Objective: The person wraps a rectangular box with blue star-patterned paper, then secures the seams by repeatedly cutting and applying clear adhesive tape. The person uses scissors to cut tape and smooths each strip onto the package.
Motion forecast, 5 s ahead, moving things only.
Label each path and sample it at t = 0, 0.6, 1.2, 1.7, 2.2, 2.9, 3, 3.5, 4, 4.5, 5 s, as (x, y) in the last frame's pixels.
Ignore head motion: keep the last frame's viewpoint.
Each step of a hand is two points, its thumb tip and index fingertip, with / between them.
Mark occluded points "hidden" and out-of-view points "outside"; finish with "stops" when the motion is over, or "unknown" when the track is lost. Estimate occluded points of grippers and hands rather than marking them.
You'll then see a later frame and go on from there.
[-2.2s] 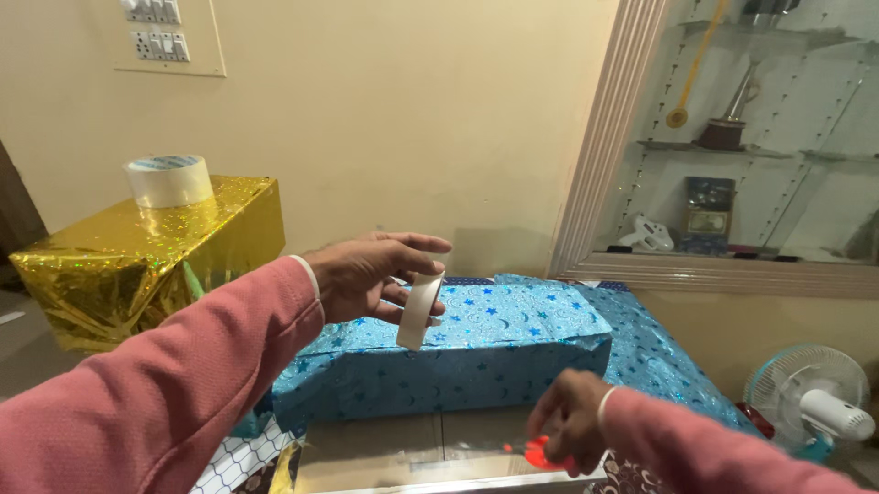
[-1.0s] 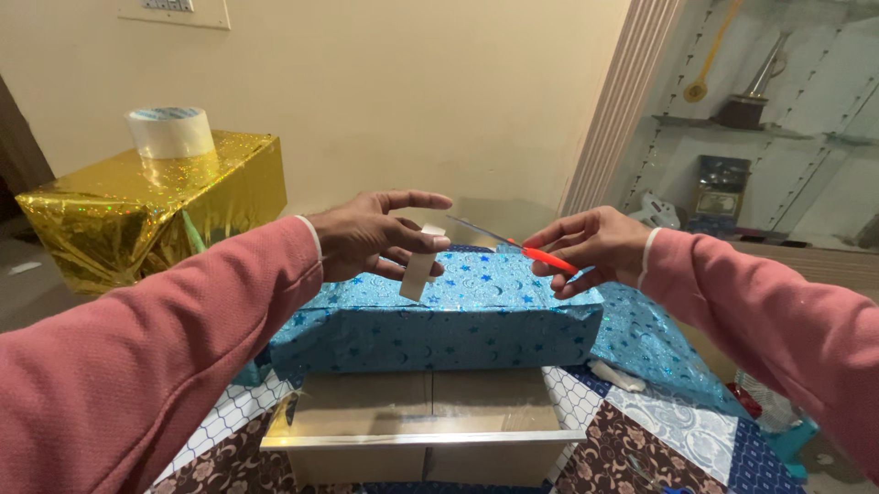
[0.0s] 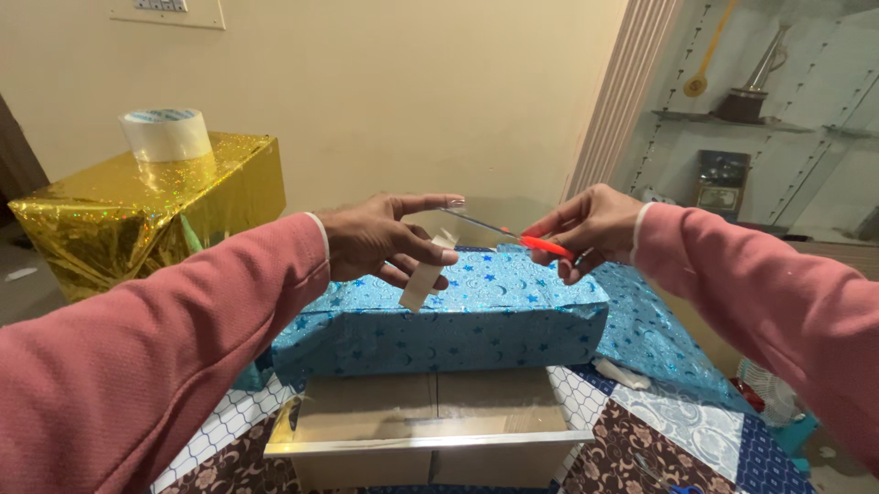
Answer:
narrow roll of clear tape: (427, 272) (401, 269) (416, 194) (414, 209) (381, 209) (391, 247) (403, 255) (483, 267) (464, 329) (436, 267) (440, 267)
red-handled scissors: (519, 239) (533, 256) (522, 231) (524, 236) (551, 378) (527, 392) stops
small piece of clear tape: hidden (468, 232) (459, 209) (459, 204) hidden hidden hidden (534, 219) (556, 285) hidden hidden
left hand: (449, 256)/(457, 201) (430, 227)/(430, 225) (448, 245)/(433, 194) (451, 207)/(446, 200) (415, 162)/(415, 177) (426, 182)/(428, 195) (444, 192)/(447, 204) (532, 208)/(524, 224) (502, 301)/(491, 296) (501, 298)/(497, 295) (508, 292)/(511, 293)
right hand: (545, 243)/(529, 237) (552, 268)/(530, 246) (547, 245)/(527, 222) (551, 248)/(532, 232) (578, 379)/(566, 365) (517, 350)/(507, 347) (506, 281)/(501, 272) (552, 222)/(543, 217) (563, 284)/(561, 285) (542, 288)/(547, 290) (533, 293)/(539, 295)

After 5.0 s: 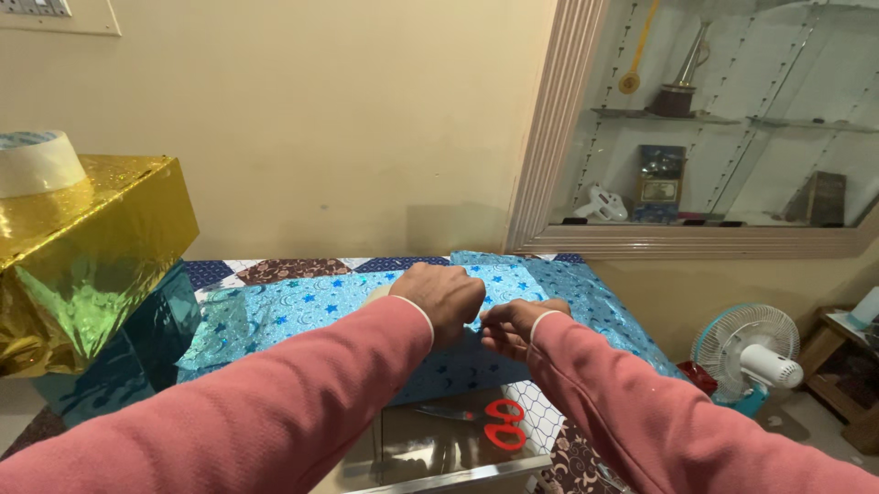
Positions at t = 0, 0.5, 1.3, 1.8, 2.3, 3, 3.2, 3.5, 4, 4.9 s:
narrow roll of clear tape: (380, 295) hidden hidden (375, 343) (230, 323) (262, 273) (279, 258) (292, 247) (339, 254) (368, 285)
left hand: (456, 317)/(460, 317) (449, 324)/(475, 317) (461, 318)/(456, 314) (418, 336)/(427, 317) (296, 256)/(292, 264) (218, 139)/(282, 192) (242, 223)/(274, 207) (273, 247)/(296, 213) (346, 229)/(342, 220) (366, 247)/(374, 272)
right hand: (485, 313)/(492, 314) (486, 321)/(492, 323) (487, 330)/(505, 348) (491, 335)/(487, 324) (494, 331)/(484, 323) (289, 286)/(291, 253) (312, 273)/(313, 236) (326, 262)/(323, 230) (377, 265)/(371, 240) (406, 273)/(396, 235)

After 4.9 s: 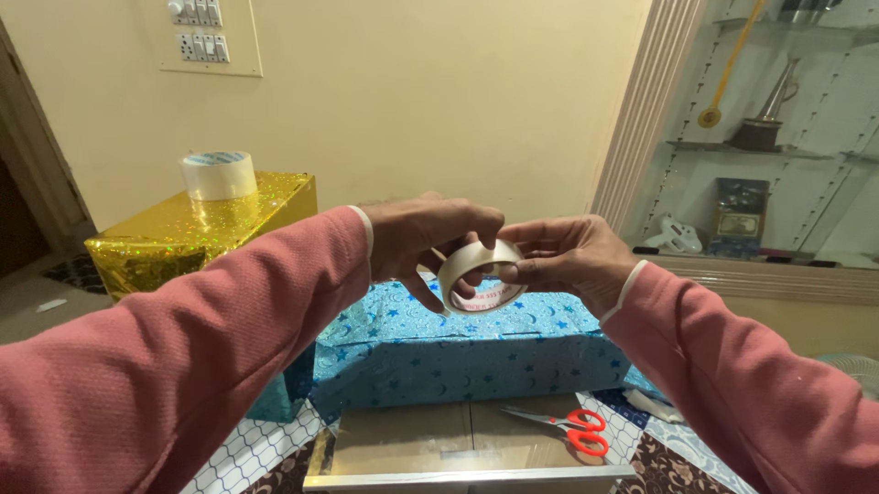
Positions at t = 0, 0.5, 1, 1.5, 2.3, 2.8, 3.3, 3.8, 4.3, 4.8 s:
narrow roll of clear tape: (482, 277) (483, 276) (485, 272) (487, 279) (489, 277) (492, 271) (489, 272) (491, 266) (501, 263) (494, 266)
left hand: (494, 241)/(488, 266) (489, 233)/(487, 264) (483, 217)/(488, 254) (480, 233)/(483, 254) (482, 241)/(483, 259) (465, 228)/(479, 256) (485, 228)/(480, 255) (484, 230)/(486, 255) (492, 243)/(509, 247) (477, 226)/(484, 248)
right hand: (515, 269)/(501, 238) (515, 265)/(493, 238) (518, 252)/(497, 230) (519, 256)/(500, 232) (517, 261)/(499, 234) (516, 253)/(502, 227) (514, 258)/(495, 230) (514, 250)/(500, 225) stops

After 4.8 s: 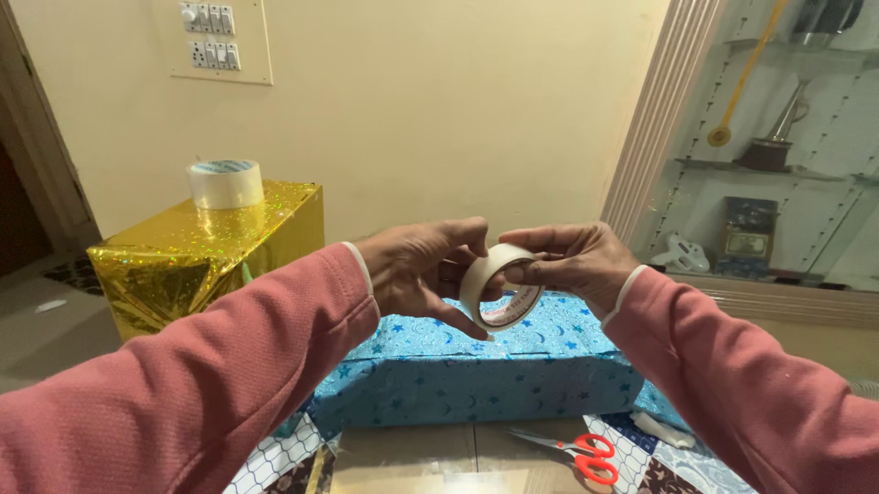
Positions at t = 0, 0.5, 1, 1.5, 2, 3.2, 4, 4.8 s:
narrow roll of clear tape: (501, 287) (506, 288) (501, 293) (498, 287) (482, 286) (484, 224) (481, 222) (481, 217)
left hand: (485, 246)/(492, 268) (476, 250)/(494, 270) (492, 264)/(497, 279) (485, 250)/(488, 270) (476, 249)/(482, 269) (492, 250)/(503, 220) (496, 249)/(504, 214) (489, 240)/(499, 213)
right hand: (521, 270)/(507, 242) (525, 272)/(513, 243) (524, 279)/(511, 250) (510, 269)/(500, 241) (502, 271)/(488, 242) (493, 235)/(485, 212) (516, 211)/(515, 213) (510, 216)/(509, 203)

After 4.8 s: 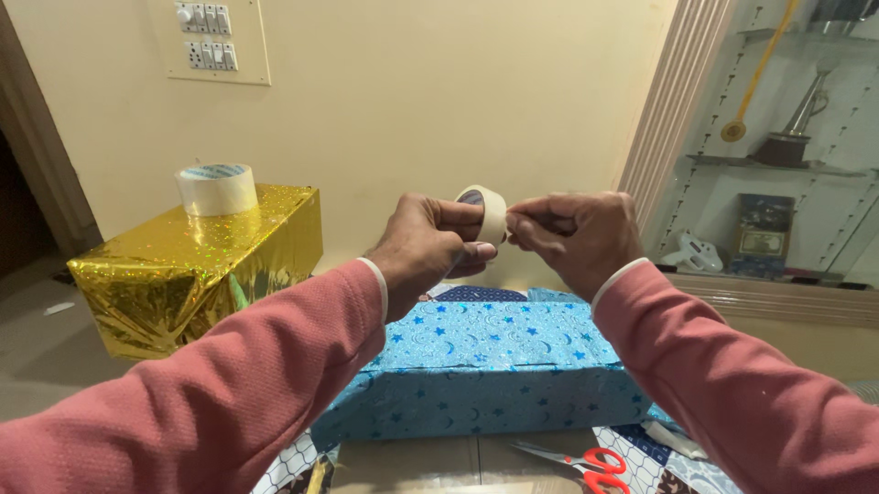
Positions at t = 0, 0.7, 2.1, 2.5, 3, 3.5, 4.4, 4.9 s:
narrow roll of clear tape: (482, 222) (497, 239) (663, 264) (626, 276) (600, 285) (609, 300) (684, 340) (684, 344)
left hand: (490, 247)/(501, 217) (500, 249)/(504, 227) (685, 269)/(676, 262) (653, 261)/(645, 229) (633, 262)/(632, 255) (635, 278)/(638, 270) (705, 288)/(700, 299) (711, 288)/(711, 296)
right hand: (512, 221)/(511, 207) (509, 239)/(528, 225) (684, 250)/(691, 250) (664, 245)/(661, 255) (641, 243)/(639, 252) (646, 252)/(649, 254) (715, 329)/(705, 294) (728, 320)/(712, 299)

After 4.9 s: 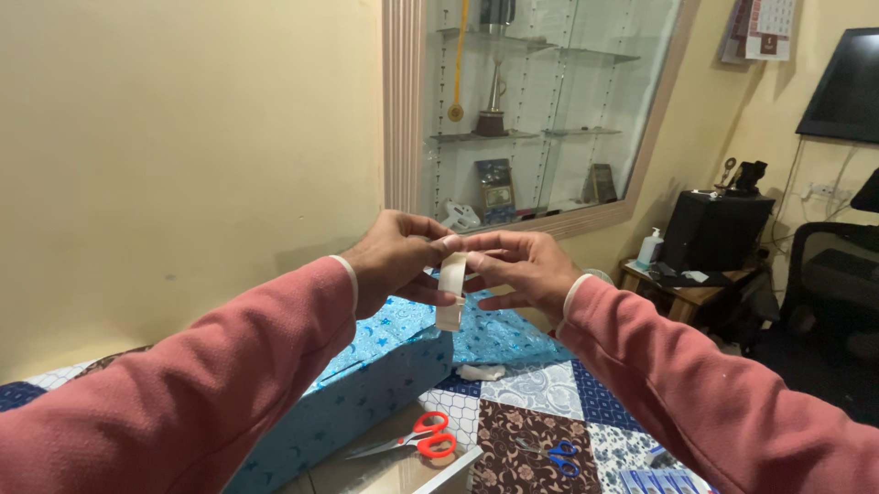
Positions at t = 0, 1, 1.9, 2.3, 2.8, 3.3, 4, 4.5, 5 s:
narrow roll of clear tape: (450, 291) (383, 313) (296, 347) (301, 355) (298, 362) (300, 367) (285, 371) stops
red-handled scissors: (415, 438) (415, 438) (422, 443) (422, 383) (401, 355) (346, 291) (387, 321) (358, 327) (353, 331)
left hand: (454, 240)/(458, 246) (375, 263)/(380, 266) (299, 304)/(304, 295) (305, 325)/(311, 307) (307, 350)/(314, 318) (312, 340)/(319, 327) (294, 338)/(303, 312) (301, 340)/(312, 312) (303, 339)/(313, 311)
right hand: (471, 262)/(460, 248) (445, 337)/(436, 316) (450, 458)/(441, 426) (449, 408)/(431, 388) (427, 376)/(418, 347) (349, 304)/(351, 305) (407, 332)/(403, 313) (384, 331)/(376, 318) (378, 335)/(369, 321)

